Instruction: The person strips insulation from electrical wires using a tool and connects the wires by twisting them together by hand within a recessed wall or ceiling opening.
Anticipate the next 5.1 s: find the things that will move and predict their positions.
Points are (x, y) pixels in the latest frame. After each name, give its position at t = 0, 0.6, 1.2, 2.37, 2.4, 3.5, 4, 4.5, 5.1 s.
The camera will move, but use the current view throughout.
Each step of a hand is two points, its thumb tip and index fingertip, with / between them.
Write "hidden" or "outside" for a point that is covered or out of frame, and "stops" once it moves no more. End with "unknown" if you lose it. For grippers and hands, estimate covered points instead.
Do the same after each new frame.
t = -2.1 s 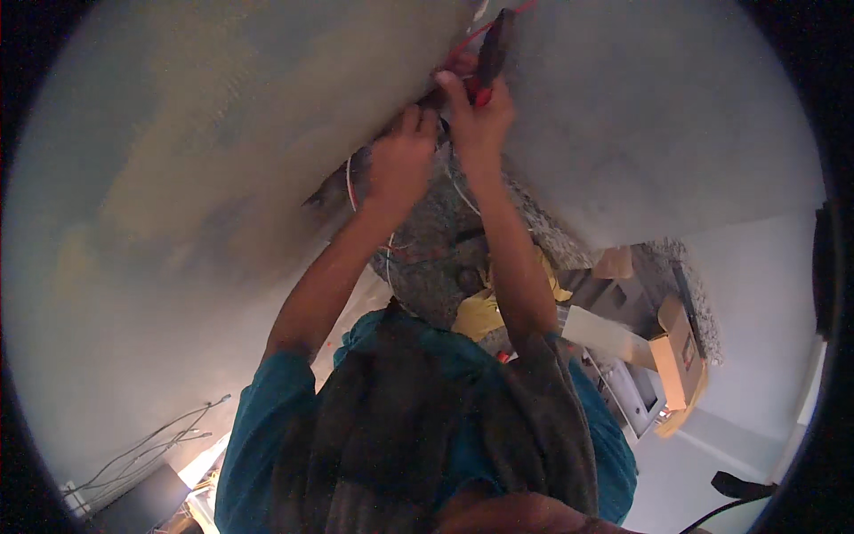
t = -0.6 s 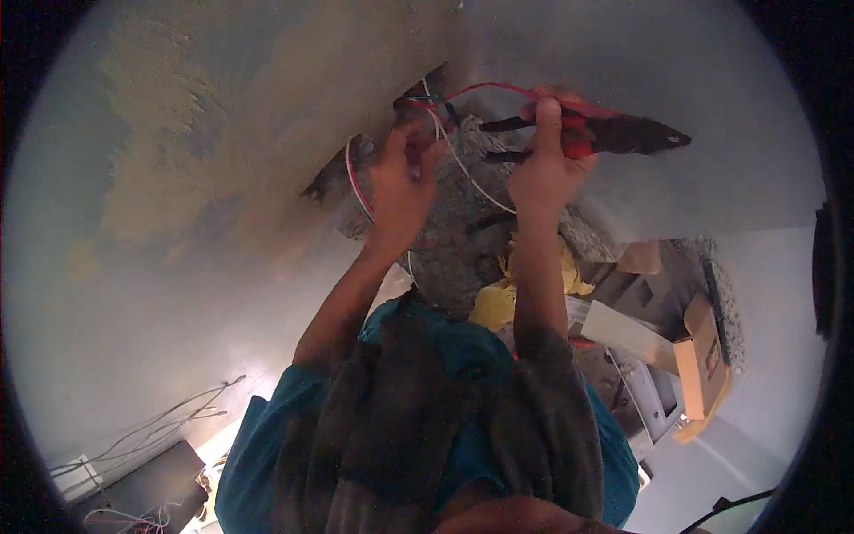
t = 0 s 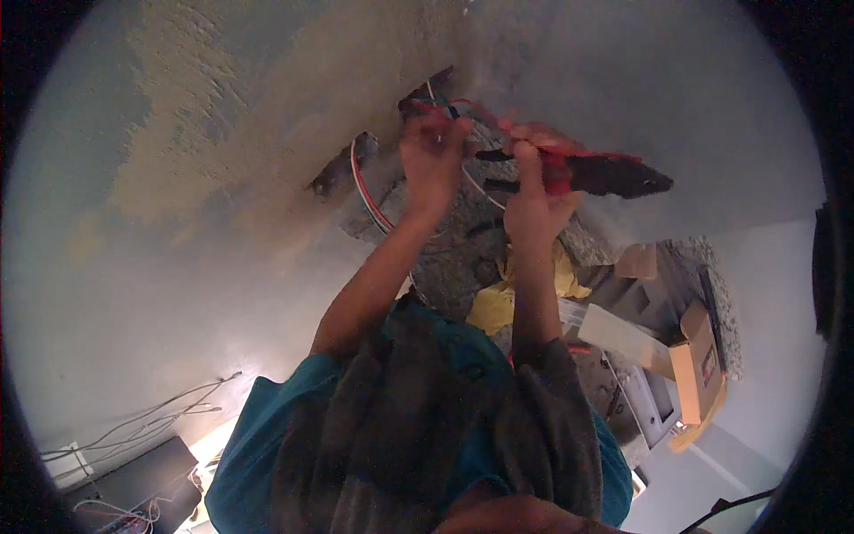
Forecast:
red and black pliers: (574, 174) (581, 162) (586, 169) (582, 79) (579, 71) (477, 136) (567, 128) (555, 142) (560, 207)
long red wire: (518, 132) (525, 126) (529, 127) (520, 51) (518, 49) (539, 67) (552, 82) (517, 133) (512, 168)
left hand: (470, 124)/(450, 123) (467, 122)/(450, 122) (457, 121)/(445, 119) (425, 110)/(431, 113) (426, 113)/(430, 115) (436, 122)/(442, 110) (437, 116)/(443, 111) (467, 162)/(461, 147) (453, 118)/(449, 112)
right hand: (523, 144)/(541, 139) (539, 138)/(552, 129) (543, 138)/(555, 131) (551, 61)/(550, 59) (548, 54)/(547, 53) (463, 152)/(476, 142) (539, 115)/(546, 103) (511, 139)/(513, 122) (539, 195)/(542, 190)

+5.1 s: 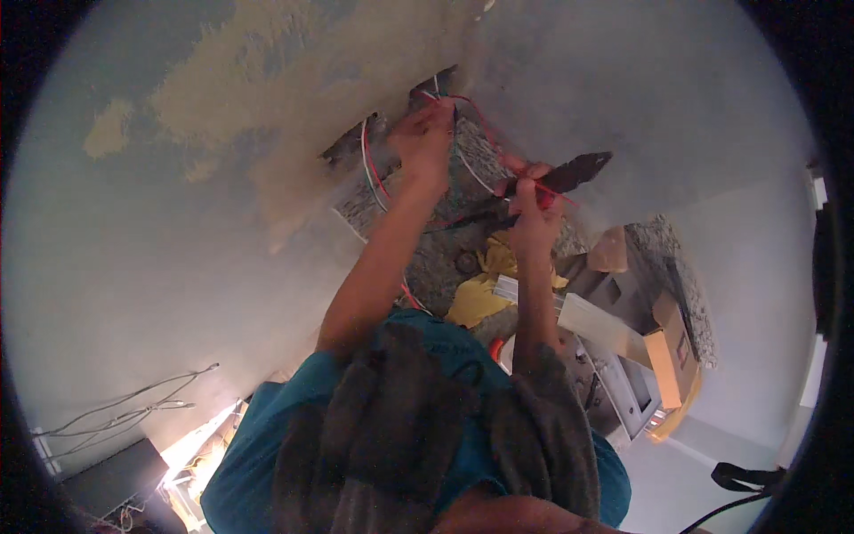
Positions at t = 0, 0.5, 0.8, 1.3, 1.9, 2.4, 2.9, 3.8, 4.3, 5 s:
red and black pliers: (547, 187) (562, 163) (563, 124) (568, 91) (508, 195) (490, 170) (467, 150) (467, 142) stops
long red wire: (504, 154) (522, 125) (505, 113) (470, 90) (538, 105) stops
bundle of white, red and green wires: (450, 117) (441, 127) (452, 140) (442, 133) (441, 138) (439, 133) (442, 127) (443, 124) stops
left hand: (451, 111)/(445, 107) (430, 122)/(433, 115) (439, 120)/(443, 114) (440, 138)/(442, 133) (438, 153)/(439, 152) (431, 155)/(433, 153) (432, 156)/(433, 155) (438, 154)/(436, 149) stops
right hand: (529, 177)/(531, 173) (555, 144)/(545, 138) (564, 79)/(550, 72) (552, 65)/(533, 65) (505, 215)/(510, 206) (508, 186)/(508, 176) (487, 167)/(486, 153) (486, 162)/(489, 152) (487, 152)/(493, 146) (488, 169)/(492, 143)

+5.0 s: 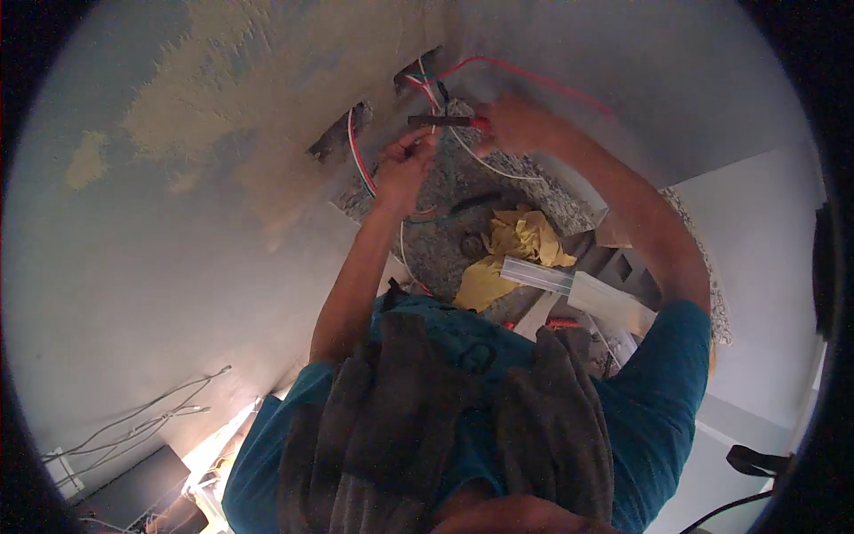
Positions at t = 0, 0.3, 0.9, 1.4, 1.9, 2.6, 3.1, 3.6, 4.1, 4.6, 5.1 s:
red and black pliers: (466, 121) (478, 134) (503, 258) (495, 258) hidden hidden hidden hidden hidden (498, 268) (498, 268)
long red wire: (528, 75) (528, 75) (528, 75) (528, 75) (528, 75) (506, 108) (522, 95) (522, 95) (522, 95) (532, 107) (535, 86)
bundle of white, red and green wires: (435, 104) (439, 104) (439, 104) (431, 100) (430, 91) (426, 89) (426, 90) (425, 89) (427, 90) (436, 91) (435, 97)
left hand: (436, 139)/(436, 134) (438, 171)/(437, 166) (419, 111)/(423, 89) (408, 88)/(415, 76) (407, 83)/(416, 70) (414, 84)/(423, 71) (410, 119)/(418, 94) (430, 118)/(424, 87) (428, 105)/(414, 86) (427, 84)/(425, 89) (413, 93)/(417, 89)
right hand: (484, 151)/(488, 123) (492, 165)/(497, 138) (498, 281)/(510, 268) (491, 281)/(506, 254) (432, 100)/(444, 90) (430, 100)/(433, 91) (439, 99)/(441, 81) (441, 101)/(443, 82) (446, 99)/(448, 82) (462, 70)/(459, 66) (458, 81)/(462, 75)

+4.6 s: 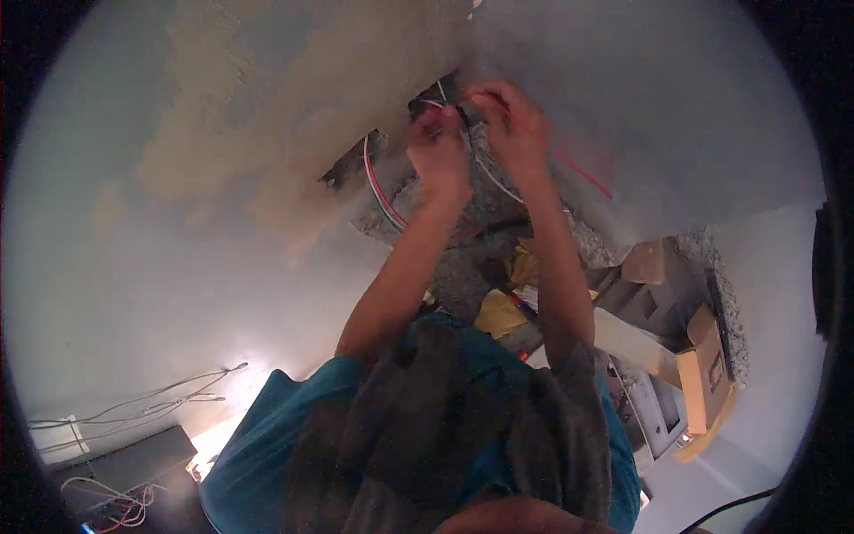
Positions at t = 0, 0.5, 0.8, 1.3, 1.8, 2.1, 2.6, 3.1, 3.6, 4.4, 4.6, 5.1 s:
long red wire: (544, 142) (541, 122) (532, 95) stops
right hand: (481, 95)/(478, 91) (477, 107)/(483, 100) (468, 144)/(469, 131) (471, 121)/(481, 111) (463, 118)/(471, 100) (461, 118)/(473, 96) (455, 120)/(460, 102) (469, 114)/(472, 100) (474, 104)/(480, 93) (465, 104)/(474, 95) (456, 112)/(468, 99) (458, 105)/(465, 87)

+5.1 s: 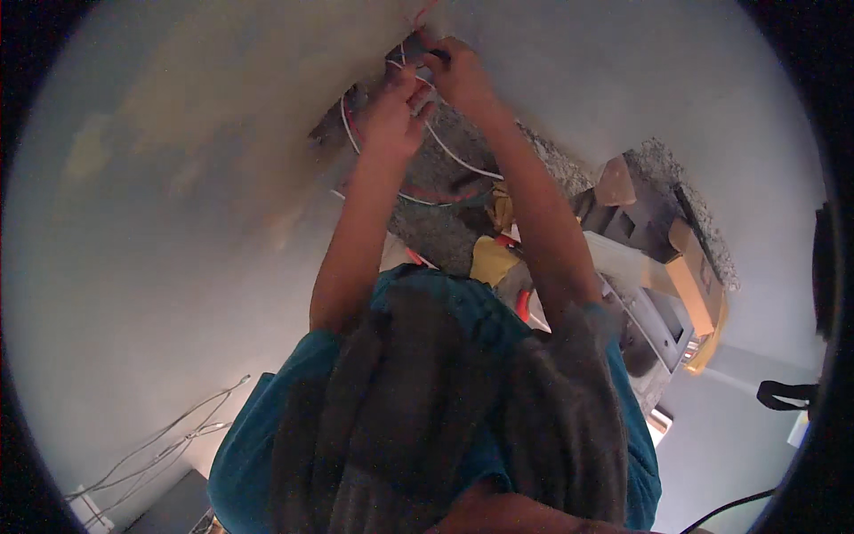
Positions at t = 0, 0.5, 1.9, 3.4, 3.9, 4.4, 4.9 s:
long red wire: (423, 13) (423, 13) (423, 13) (524, 58) (513, 85) (472, 106) (452, 163)
left hand: (407, 72)/(414, 76) (417, 71)/(416, 65) (405, 76)/(407, 64) (414, 83)/(401, 79) (416, 77)/(408, 70) (429, 95)/(416, 82) (415, 70)/(422, 65)
right hand: (424, 59)/(427, 43) (420, 58)/(412, 41) (437, 60)/(427, 42) (474, 49)/(464, 52) (473, 75)/(461, 71) (464, 88)/(461, 79) (449, 143)/(448, 122)

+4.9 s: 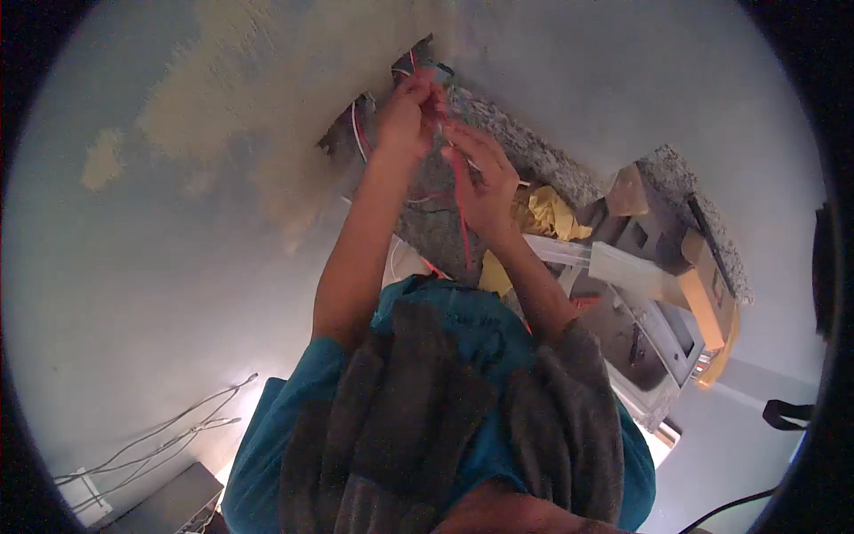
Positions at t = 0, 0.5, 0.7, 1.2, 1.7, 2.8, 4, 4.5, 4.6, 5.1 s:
red and black pliers: (517, 250) (517, 250) (517, 250) (517, 250) (506, 240) (570, 251) (577, 224) (520, 125) (500, 110) (479, 93)
long red wire: (456, 174) (430, 175) (409, 159) (395, 185) (436, 170) (467, 160) (443, 174) (418, 77) stops
bundle of white, red and green wires: (424, 77) (408, 85) (418, 74) (415, 82) (418, 78) (421, 79) (417, 76) stops
left hand: (424, 79)/(432, 73) (408, 78)/(417, 68) (410, 77)/(420, 64) (404, 89)/(413, 86) (406, 77)/(419, 89) (441, 79)/(433, 69) (424, 76)/(413, 65) (424, 76)/(417, 68) (422, 76)/(423, 72) (422, 81)/(426, 82)
right hand: (455, 153)/(453, 132) (468, 236)/(463, 216) (464, 247)/(455, 232) (489, 279)/(491, 263) (518, 259)/(520, 244) (589, 253)/(570, 245) (584, 234)/(562, 227) (522, 135)/(526, 145) (504, 121)/(511, 131) (484, 107)/(486, 111)

